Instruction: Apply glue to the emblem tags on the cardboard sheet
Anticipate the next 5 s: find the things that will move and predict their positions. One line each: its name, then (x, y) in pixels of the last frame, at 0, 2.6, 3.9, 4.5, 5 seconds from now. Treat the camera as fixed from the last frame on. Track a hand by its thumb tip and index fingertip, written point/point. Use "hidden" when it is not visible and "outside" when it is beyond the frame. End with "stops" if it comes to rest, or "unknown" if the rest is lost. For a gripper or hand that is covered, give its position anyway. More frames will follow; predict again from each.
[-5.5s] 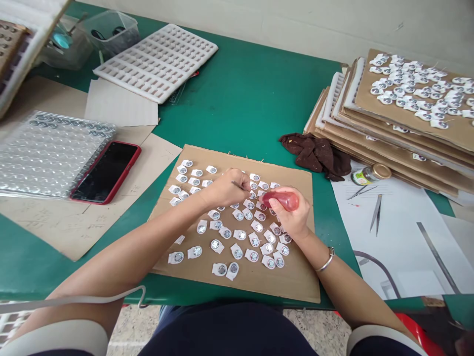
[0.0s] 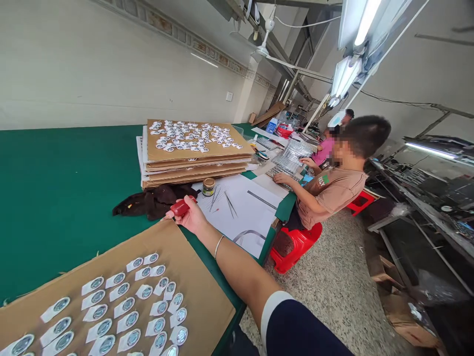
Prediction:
red glue squeeze bottle: (180, 209) (187, 219) (123, 255) (95, 311) (97, 317)
right hand: (186, 196)/(178, 202) (193, 204)/(184, 212) (119, 242)/(116, 251) (68, 337)/(87, 312) (69, 348)/(88, 320)

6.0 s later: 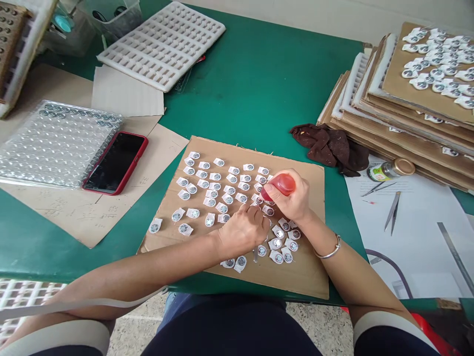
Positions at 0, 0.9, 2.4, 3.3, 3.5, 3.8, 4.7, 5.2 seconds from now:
red glue squeeze bottle: (279, 186) (280, 185) (282, 189) (295, 207) stops
metal tweezers: (258, 230) (258, 231) (247, 196) (246, 191) stops
left hand: (257, 220)/(257, 227) (256, 220)/(257, 227) (254, 201)/(253, 207) stops
right hand: (264, 187)/(275, 181) (265, 185)/(276, 180) (266, 195)/(277, 185) (281, 207)/(290, 198) (280, 207)/(289, 198) (280, 206)/(289, 198) (279, 208)/(289, 199) (278, 210)/(289, 201)

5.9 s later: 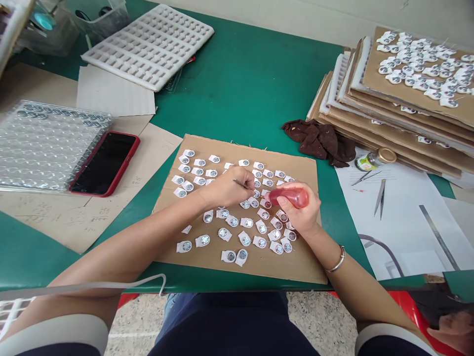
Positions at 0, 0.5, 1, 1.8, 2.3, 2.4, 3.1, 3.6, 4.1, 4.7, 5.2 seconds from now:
red glue squeeze bottle: (289, 197) (288, 198) (285, 199) (328, 174) (327, 177) (325, 178) (280, 190) (276, 191) (277, 190) (279, 189) (283, 189)
metal tweezers: (243, 186) (243, 186) (243, 186) (238, 205) (239, 206) (239, 207) (250, 239) stops
left hand: (249, 194)/(252, 197) (250, 194)/(252, 197) (249, 194)/(252, 196) (246, 206)/(250, 209) (249, 207)/(250, 212) (249, 208)/(249, 214) (249, 224)/(251, 231) stops
right hand: (278, 198)/(286, 189) (276, 199)/(283, 190) (273, 200)/(281, 190) (343, 163)/(323, 159) (340, 167)/(327, 165) (334, 168)/(323, 166) (263, 191)/(272, 187) (261, 191)/(270, 187) (262, 190)/(271, 187) (265, 188)/(273, 184) (267, 188)/(277, 185)

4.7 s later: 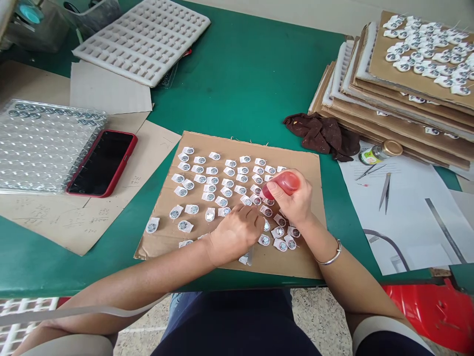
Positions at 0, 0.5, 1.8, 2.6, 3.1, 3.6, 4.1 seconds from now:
red glue squeeze bottle: (282, 185) (286, 185) (304, 203) (293, 204) stops
metal tweezers: (253, 237) (251, 235) (244, 197) stops
left hand: (253, 222)/(254, 227) (250, 220)/(254, 226) (250, 205)/(252, 210) stops
right hand: (268, 184)/(276, 181) (270, 185)/(280, 181) (289, 201)/(294, 194) (280, 203)/(286, 196) (279, 206)/(286, 197) stops

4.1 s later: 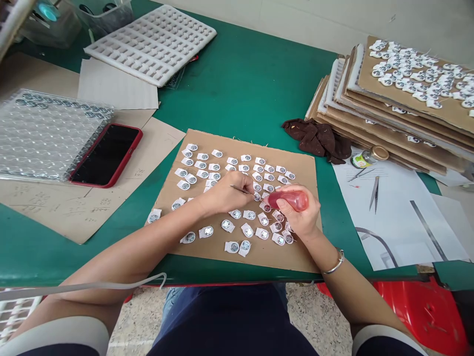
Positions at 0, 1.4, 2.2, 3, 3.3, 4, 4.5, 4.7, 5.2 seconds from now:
red glue squeeze bottle: (290, 200) (338, 172) (310, 175) (272, 182) (269, 184) (268, 184) (269, 183) (270, 183) (274, 183)
metal tweezers: (243, 191) (232, 187) (231, 200) (244, 233) (244, 233) (244, 234) (244, 234) (244, 233) (238, 227)
left hand: (250, 198)/(252, 201) (246, 195)/(247, 198) (240, 201)/(244, 203) (244, 217)/(245, 223) (245, 216)/(246, 224) (244, 217)/(245, 224) (244, 217)/(245, 224) (244, 217)/(245, 223) (241, 214)/(241, 221)
right hand: (278, 201)/(284, 193) (347, 160)/(335, 161) (317, 165)/(309, 158) (257, 182)/(265, 180) (255, 183)/(263, 180) (254, 183)/(263, 179) (255, 182)/(264, 179) (257, 181)/(265, 177) (259, 183)/(269, 179)

